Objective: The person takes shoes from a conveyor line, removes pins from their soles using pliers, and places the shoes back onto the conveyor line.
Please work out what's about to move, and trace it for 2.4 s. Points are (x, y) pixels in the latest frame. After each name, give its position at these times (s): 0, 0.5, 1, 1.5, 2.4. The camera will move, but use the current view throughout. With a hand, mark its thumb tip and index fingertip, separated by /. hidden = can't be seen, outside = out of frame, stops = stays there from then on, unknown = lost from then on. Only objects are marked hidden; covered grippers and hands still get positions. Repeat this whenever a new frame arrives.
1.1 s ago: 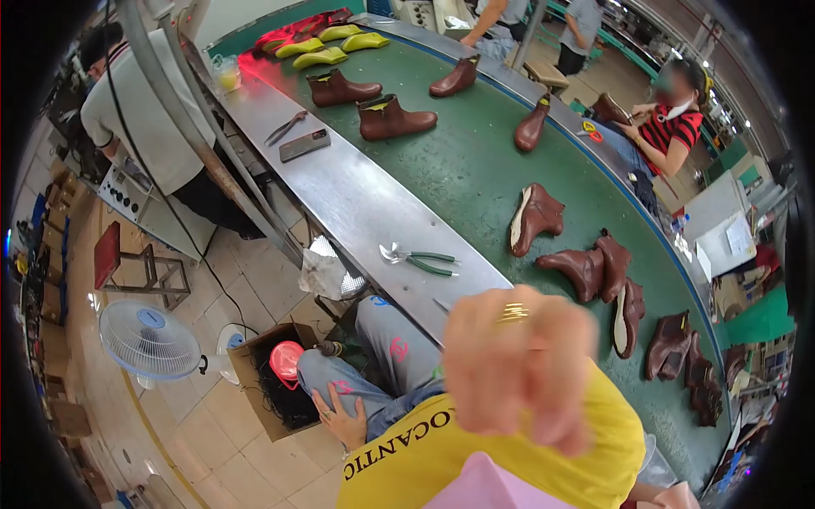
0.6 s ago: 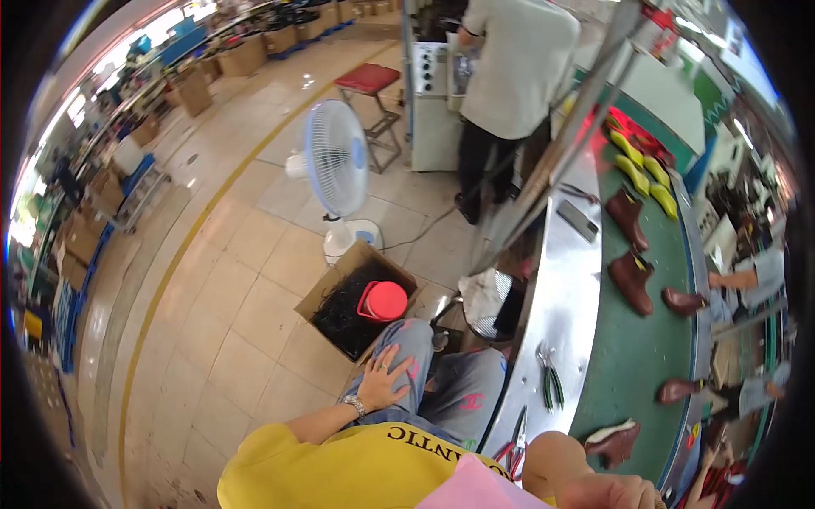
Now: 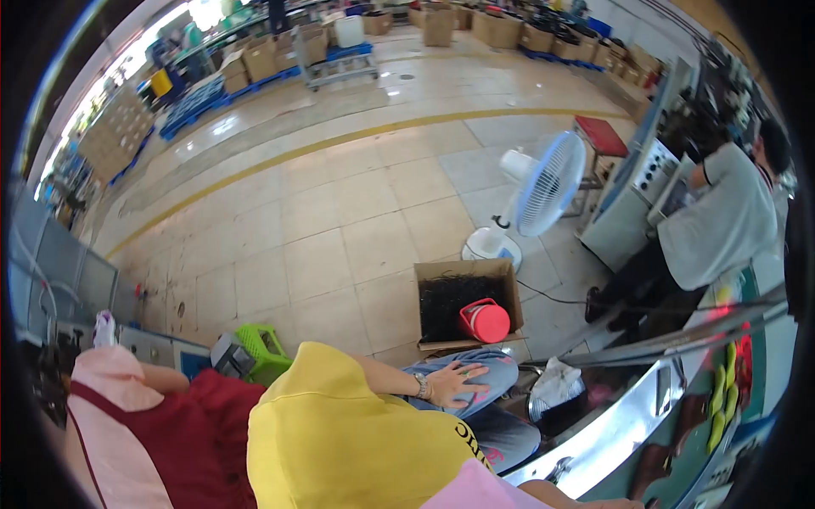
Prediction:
left hand: (462, 404)/(489, 388) (463, 405)/(488, 389) (464, 406)/(488, 390) (464, 405)/(488, 391) (464, 411)/(478, 410)

